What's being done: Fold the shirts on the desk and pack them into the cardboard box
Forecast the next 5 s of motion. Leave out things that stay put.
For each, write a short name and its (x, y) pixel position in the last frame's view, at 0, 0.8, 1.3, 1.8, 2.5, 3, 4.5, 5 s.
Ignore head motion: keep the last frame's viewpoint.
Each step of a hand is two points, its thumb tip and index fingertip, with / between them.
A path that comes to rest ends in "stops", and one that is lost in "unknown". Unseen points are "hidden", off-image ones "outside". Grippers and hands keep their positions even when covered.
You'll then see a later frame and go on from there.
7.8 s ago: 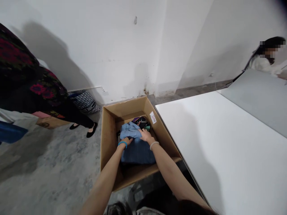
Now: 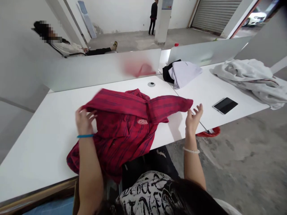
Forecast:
red plaid shirt: (128, 127) (130, 125) (133, 125) (133, 124) (135, 125) (135, 125) (135, 125) (138, 123)
left hand: (82, 109)/(88, 104) (101, 167)/(95, 154) (83, 163)/(81, 156) (89, 166)/(98, 160) (105, 198)/(105, 189) (119, 123)/(121, 119) (94, 102)/(96, 103) (128, 99)/(126, 95)
right hand: (189, 108)/(185, 102) (158, 116)/(152, 115) (158, 147)/(152, 140) (145, 159)/(142, 154) (170, 176)/(162, 164) (138, 119)/(139, 111) (154, 95)/(151, 91) (183, 89)/(182, 90)

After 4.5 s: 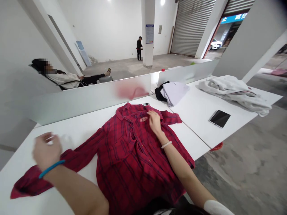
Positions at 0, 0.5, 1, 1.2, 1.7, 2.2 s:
red plaid shirt: (135, 152) (139, 150) (139, 150) (139, 150) (139, 150) (143, 151)
left hand: (88, 136)/(91, 136) (125, 124)/(123, 120) (130, 125)/(127, 120) (129, 124)/(126, 119) (123, 124)/(128, 121) (122, 128)/(125, 129)
right hand: (152, 117)/(148, 113) (178, 107)/(177, 109) (173, 96)/(172, 92) (139, 126)/(139, 122) (148, 148)/(144, 144) (167, 189)/(162, 192)

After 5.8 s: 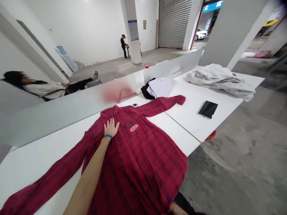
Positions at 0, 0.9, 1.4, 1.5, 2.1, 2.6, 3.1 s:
left hand: (118, 123)/(113, 118) (130, 191)/(127, 176) unknown

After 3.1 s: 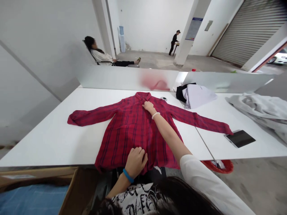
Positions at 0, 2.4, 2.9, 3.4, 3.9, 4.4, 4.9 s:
left hand: (145, 153)/(143, 157) (136, 120)/(137, 115) unknown
right hand: (142, 105)/(145, 105) (129, 100)/(128, 97) (153, 97)/(150, 91) (157, 111)/(156, 107) (160, 113)/(160, 108) (163, 112)/(162, 108) (203, 120)/(203, 117)

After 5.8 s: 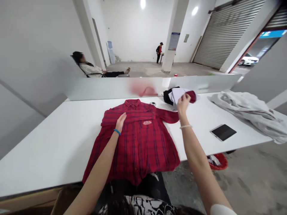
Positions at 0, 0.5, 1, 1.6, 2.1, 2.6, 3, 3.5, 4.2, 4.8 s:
left hand: (125, 115)/(126, 112) (109, 116)/(116, 112) (116, 114)/(118, 112) (129, 119)/(127, 114) unknown
right hand: (181, 98)/(181, 93) (131, 115)/(130, 113) (146, 117)/(147, 113) (140, 114)/(141, 110) unknown

